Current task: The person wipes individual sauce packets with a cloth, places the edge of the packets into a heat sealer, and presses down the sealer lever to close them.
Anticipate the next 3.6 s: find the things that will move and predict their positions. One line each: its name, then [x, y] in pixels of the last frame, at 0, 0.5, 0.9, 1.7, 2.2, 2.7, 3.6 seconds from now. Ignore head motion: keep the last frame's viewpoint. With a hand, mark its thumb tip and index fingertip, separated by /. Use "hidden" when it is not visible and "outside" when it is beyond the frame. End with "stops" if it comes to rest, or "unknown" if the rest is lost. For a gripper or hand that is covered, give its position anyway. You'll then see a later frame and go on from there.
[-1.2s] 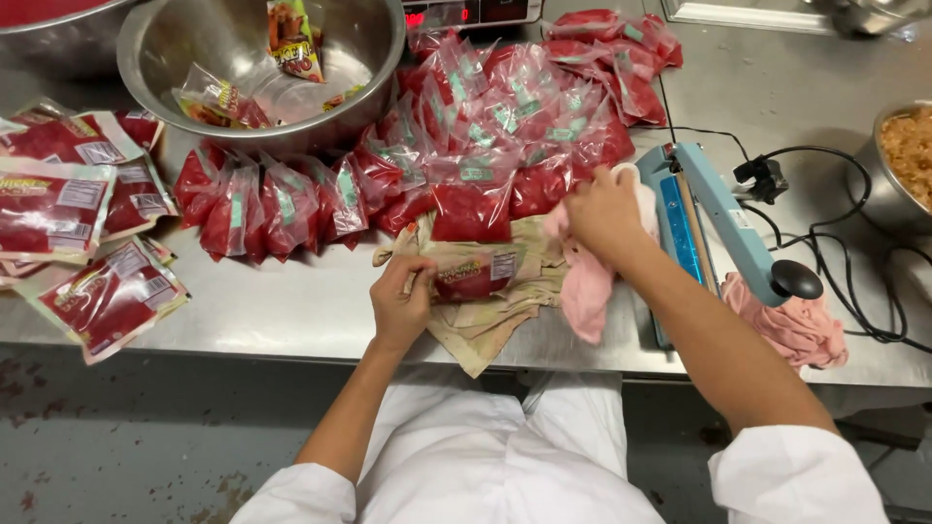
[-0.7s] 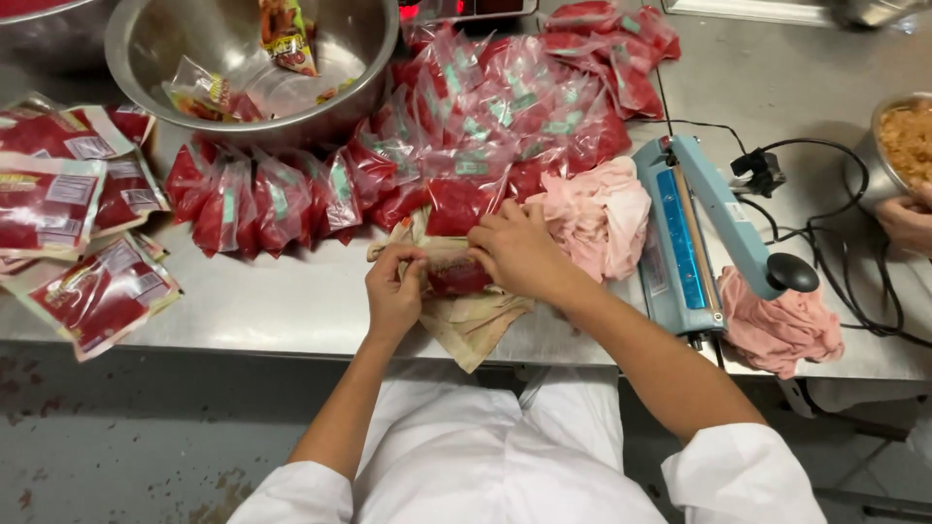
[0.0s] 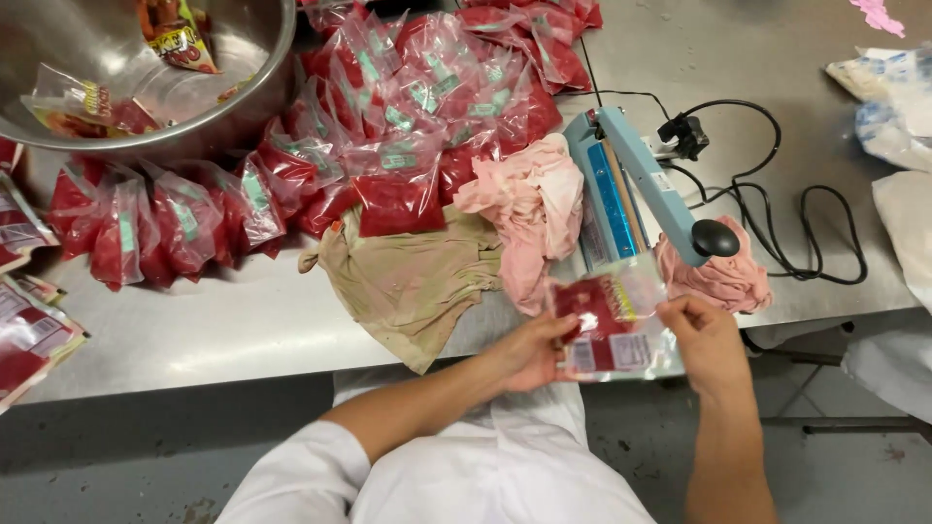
printed red sauce packet: [612, 323] [597, 214] [597, 217] [593, 204] [596, 206] [592, 206] [588, 199]
blue heat sealer lever with black knob: [651, 185] [651, 185] [651, 185] [651, 185] [651, 185] [637, 181] [632, 181]
left hand: [576, 312]/[582, 307] [581, 210]/[567, 205] [582, 215]/[571, 210] [589, 198]/[578, 200] [589, 199]/[581, 204] [588, 194]/[575, 206] [575, 180]/[567, 184]
right hand: [658, 305]/[657, 318] [644, 191]/[641, 195] [622, 182]/[623, 173] [701, 164]/[693, 178] [669, 224]/[657, 220] [662, 229]/[678, 209] [664, 248]/[660, 240]

